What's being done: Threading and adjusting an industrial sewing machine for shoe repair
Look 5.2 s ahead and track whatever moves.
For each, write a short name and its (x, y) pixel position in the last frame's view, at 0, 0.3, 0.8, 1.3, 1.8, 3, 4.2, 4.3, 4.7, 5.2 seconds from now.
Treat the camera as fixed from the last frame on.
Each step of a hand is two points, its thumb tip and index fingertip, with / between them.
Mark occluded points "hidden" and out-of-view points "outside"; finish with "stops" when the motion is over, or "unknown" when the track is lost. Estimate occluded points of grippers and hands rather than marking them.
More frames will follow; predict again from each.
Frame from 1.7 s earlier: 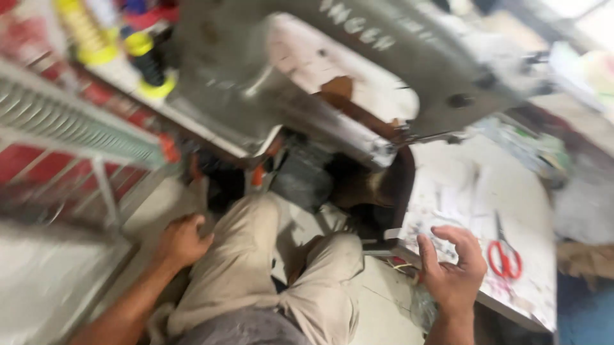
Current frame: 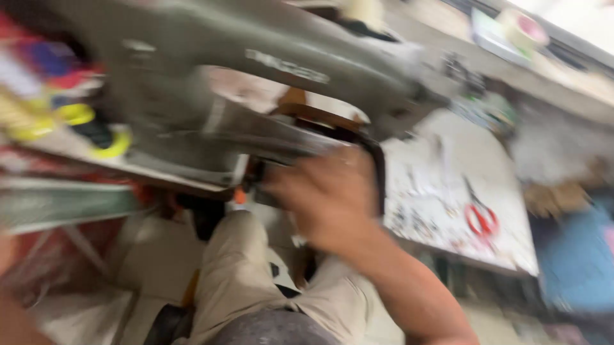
black thread spool with yellow core: (96, 132) (96, 132) (96, 132) (90, 130) (138, 332) (326, 235) (285, 286) (287, 266) (282, 290) (279, 264)
left hand: (66, 150)/(67, 168) (51, 153)/(25, 136) (77, 202)/(44, 187) (113, 143)/(74, 134) outside/(126, 329) (320, 250)/(320, 231) (278, 258)/(270, 266) (280, 253)/(275, 262) (273, 262)/(263, 271) (266, 250)/(251, 260)
right hand: (286, 186)/(268, 186) (267, 232)/(255, 239) unknown

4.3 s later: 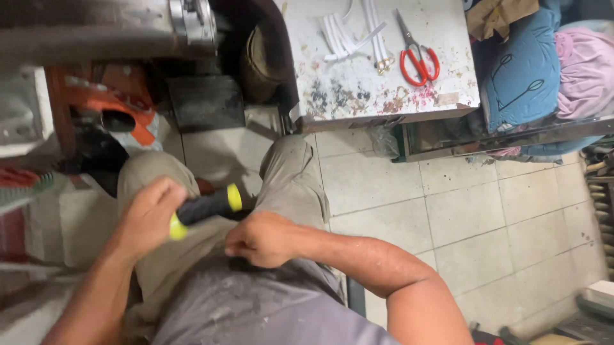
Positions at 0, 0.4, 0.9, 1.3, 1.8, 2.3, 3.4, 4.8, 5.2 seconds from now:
black thread spool with yellow core: (204, 209) (208, 236) (177, 217) (158, 277) (105, 308) outside hidden outside outside
left hand: (191, 198)/(191, 208) (187, 210)/(180, 224) (161, 204)/(147, 224) (135, 229)/(145, 233) (104, 254)/(108, 264) (55, 236)/(45, 210) outside unknown
right hand: (234, 241)/(235, 238) (239, 235)/(233, 240) (227, 241)/(234, 247) (186, 241)/(196, 246) (184, 243)/(176, 260) (83, 226)/(55, 211) outside (81, 224)/(65, 199) outside

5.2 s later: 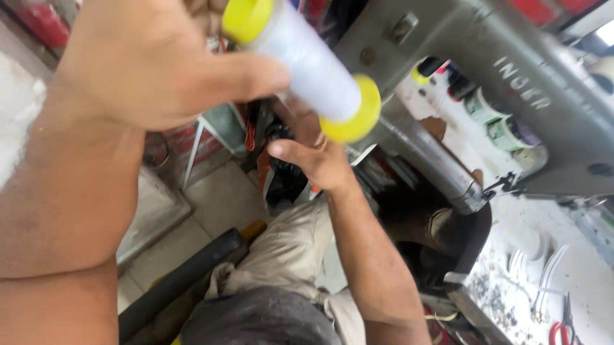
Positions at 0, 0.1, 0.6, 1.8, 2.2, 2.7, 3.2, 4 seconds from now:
white thread spool with yellow core: (307, 67) (263, 109) (225, 174) (201, 166) (214, 170) (219, 165) (221, 155) (229, 178)
left hand: (268, 87)/(237, 26) (231, 110)/(194, 55) (217, 175)/(227, 150) (186, 161)/(196, 143) (197, 164)/(207, 145) (201, 160)/(211, 140) (204, 150)/(212, 134) (227, 175)/(232, 158)
right hand: (279, 147)/(282, 112) (310, 156)/(304, 140) (327, 192)/(326, 189) (270, 196)/(264, 200) (227, 217)/(231, 202) (223, 210)/(230, 196) (254, 194)/(254, 188) (289, 164)/(284, 170)

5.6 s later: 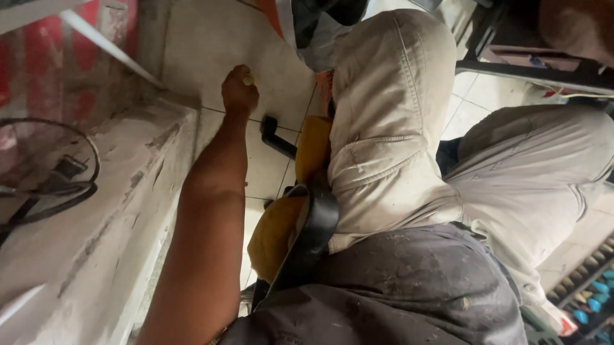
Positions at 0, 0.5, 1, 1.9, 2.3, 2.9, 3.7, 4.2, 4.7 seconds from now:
white thread spool with yellow core: (248, 80) (254, 65) (262, 48) (255, 58) stops
left hand: (250, 86)/(250, 74) (247, 68)/(254, 61) (276, 58)/(254, 47) unknown

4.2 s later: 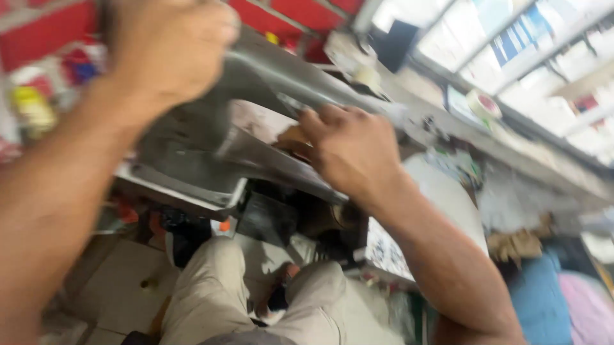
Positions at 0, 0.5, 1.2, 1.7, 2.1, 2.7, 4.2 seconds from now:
white thread strand: (344, 85) (438, 147) (449, 134) (428, 154) (413, 168) (394, 187) (396, 184)
left hand: (221, 31)/(212, 43) (419, 153)/(427, 135) (441, 127)/(416, 131) (437, 132)/(413, 131) (435, 134)/(414, 132) (436, 135)/(410, 131) (444, 137)/(410, 130)
right hand: (312, 130)/(313, 131) (454, 156)/(446, 160) (458, 133)/(465, 163) (403, 180)/(404, 198) (380, 181)/(391, 193) (385, 198)/(383, 219) (384, 193)/(379, 207)

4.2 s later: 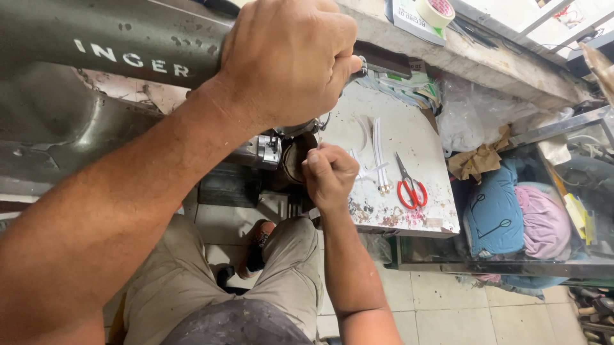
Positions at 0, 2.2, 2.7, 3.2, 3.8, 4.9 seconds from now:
red-handled scissors: (409, 184) (409, 184) (409, 184) (409, 184) (405, 178) (380, 210)
white thread strand: (319, 138) (315, 138) (318, 143) (304, 157) (313, 182) (317, 177)
right hand: (311, 149)/(308, 167) (324, 152)/(324, 149) (332, 145)/(331, 151) (305, 174)/(304, 179) (407, 194)/(406, 191) (354, 205)/(366, 196)

